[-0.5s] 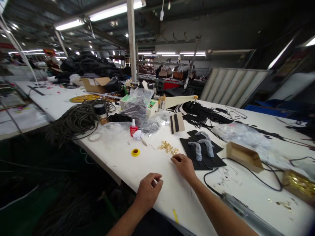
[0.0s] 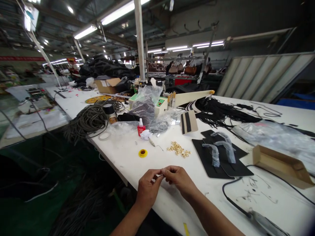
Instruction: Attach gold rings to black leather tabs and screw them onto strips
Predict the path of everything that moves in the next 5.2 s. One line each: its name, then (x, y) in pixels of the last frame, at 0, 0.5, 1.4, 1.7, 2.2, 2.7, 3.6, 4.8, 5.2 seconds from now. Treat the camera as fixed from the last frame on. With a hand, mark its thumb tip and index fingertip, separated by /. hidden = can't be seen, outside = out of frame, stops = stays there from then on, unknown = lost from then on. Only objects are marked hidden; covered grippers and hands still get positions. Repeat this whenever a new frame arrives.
small white-handled screwdriver: (152, 142) (152, 143) (161, 144) (162, 142) (165, 151) (168, 152) (167, 156) (151, 153) (152, 153)
crumpled white cloth: (146, 134) (146, 134) (153, 142) (149, 139) (149, 138) (134, 138) (133, 141) stops
small gold ring: (161, 172) (148, 164) (146, 161) (145, 150) (145, 144) (135, 141) (129, 188) (141, 163) (142, 162)
left hand: (162, 175)/(163, 172) (148, 165)/(148, 164) (146, 163)/(147, 162) (146, 152)/(146, 152) (146, 144)/(146, 146) (139, 140)/(137, 141) (133, 187)/(132, 191) (142, 164)/(144, 163) (142, 163)/(143, 162)
right hand: (161, 169)/(162, 176) (151, 146)/(152, 145) (157, 142)/(158, 140) (158, 138)/(157, 137) (166, 150)/(163, 148) (173, 150)/(170, 150) (166, 154)/(165, 152) (146, 151)/(144, 150) (147, 149)/(146, 150)

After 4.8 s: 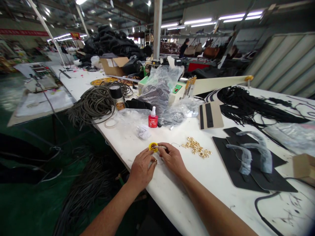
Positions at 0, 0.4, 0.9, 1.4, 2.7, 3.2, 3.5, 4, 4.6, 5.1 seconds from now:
small white-handled screwdriver: (163, 149) (165, 149) (184, 165) (181, 166) (206, 162) (240, 158) (228, 157) (205, 165) (201, 166) (200, 167)
small gold ring: (153, 161) (153, 159) (163, 168) (163, 168) (164, 169) hidden hidden hidden hidden hidden
small gold ring: hidden hidden hidden hidden hidden (186, 145) (183, 149) (173, 163) (174, 165) (172, 169)
left hand: (154, 162)/(156, 161) (154, 161)/(156, 161) (162, 169)/(164, 167) (164, 169)/(165, 169) (170, 171)/(169, 170) (189, 148)/(189, 147) (192, 153)/(188, 151) (183, 166)/(178, 163) (185, 167)/(179, 167) (183, 170)/(174, 165)
right hand: (159, 147)/(157, 146) (161, 146)/(159, 146) (182, 164)/(181, 161) (178, 165)/(178, 165) (208, 158)/(203, 162) (242, 152)/(234, 155) (231, 153)/(224, 157) (203, 163)/(201, 164) (199, 165)/(197, 167) (198, 162)/(196, 171)

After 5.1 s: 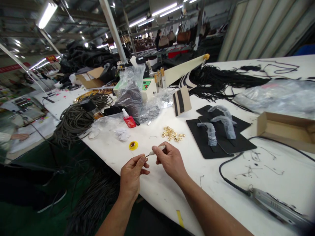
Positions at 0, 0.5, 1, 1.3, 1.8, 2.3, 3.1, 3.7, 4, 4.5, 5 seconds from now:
small white-handled screwdriver: (157, 150) (174, 138) (187, 133) (183, 134) (140, 144) (137, 145) (142, 148) (162, 154) (159, 157) (156, 159) (155, 165)
small gold ring: (146, 159) (149, 155) (160, 148) stops
small gold ring: hidden hidden (163, 133) (160, 136) (128, 157) (135, 153) (135, 159) (148, 161) (146, 162) stops
left hand: (145, 157)/(143, 155) (150, 153)/(150, 155) (164, 135)/(165, 134) (161, 137)/(162, 136) (125, 156)/(127, 154) (131, 155)/(133, 151) (127, 155)/(133, 155) (150, 163)/(147, 159) (147, 163)/(147, 160) (144, 166)/(147, 161) (145, 167)/(148, 163)
right hand: (153, 147)/(156, 154) (174, 133)/(171, 139) (187, 127)/(183, 133) (182, 128)/(179, 134) (137, 146)/(137, 144) (135, 145)/(134, 145) (142, 146)/(145, 147) (157, 154)/(159, 151) (154, 156)/(156, 157) (151, 159)/(153, 161) (148, 164)/(150, 165)

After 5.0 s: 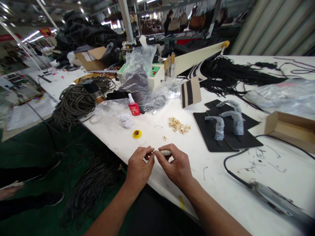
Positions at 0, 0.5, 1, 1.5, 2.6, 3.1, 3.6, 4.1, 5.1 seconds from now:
small white-handled screwdriver: (164, 153) (173, 146) (205, 131) (205, 131) (185, 141) (179, 142) (191, 134) (202, 131) (189, 136)
small gold ring: (152, 152) (156, 152) (161, 158) stops
small gold ring: hidden hidden hidden (176, 127) (165, 143) (158, 146) (159, 150) stops
small gold ring: hidden hidden hidden hidden hidden hidden hidden (174, 124) (173, 136)
left hand: (152, 154)/(155, 151) (157, 152)/(154, 145) (171, 134)/(174, 132) (178, 130)/(178, 131) (169, 144)/(166, 142) (162, 146)/(160, 146) (163, 138)/(161, 139) (174, 126)/(171, 126) (169, 138)/(168, 138)
right hand: (157, 151)/(159, 153) (169, 140)/(170, 149) (212, 124)/(208, 132) (212, 124)/(207, 132) (180, 137)/(179, 142) (172, 139)/(176, 147) (188, 129)/(186, 135) (202, 124)/(197, 131) (186, 132)/(184, 137)

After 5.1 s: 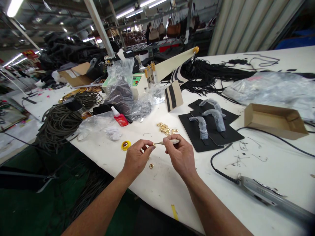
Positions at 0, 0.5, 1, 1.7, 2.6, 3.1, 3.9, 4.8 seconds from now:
small white-handled screwdriver: (169, 142) (165, 144) (158, 148) (183, 135) (169, 142) (169, 144) (162, 149) (150, 147)
small gold ring: (154, 145) (151, 147) (145, 152) (147, 156) stops
small gold ring: hidden hidden hidden (161, 130) (153, 146) (154, 145) (150, 149) (149, 159)
left hand: (153, 146)/(152, 146) (148, 149)/(149, 149) (144, 153)/(145, 153) (161, 133)/(163, 129) (153, 147)/(154, 142) (155, 148)/(155, 146) (151, 151)/(152, 151) (137, 163)/(134, 154)
right hand: (165, 138)/(165, 143) (159, 142)/(160, 144) (154, 147)/(153, 148) (182, 129)/(178, 136) (166, 137)/(165, 142) (165, 139)/(165, 145) (155, 146)/(161, 152) (147, 147)/(151, 144)

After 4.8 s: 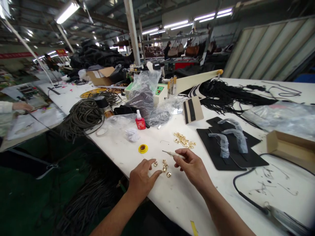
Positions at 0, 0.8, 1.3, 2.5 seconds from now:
small white-handled screwdriver: (175, 155) (149, 147) (150, 146) (219, 152)
left hand: (156, 168)/(155, 159) (143, 160)/(143, 153) (143, 160)/(143, 154) (183, 143)/(183, 143)
right hand: (173, 154)/(175, 153) (147, 148)/(147, 147) (147, 147)/(148, 146) (217, 148)/(210, 147)

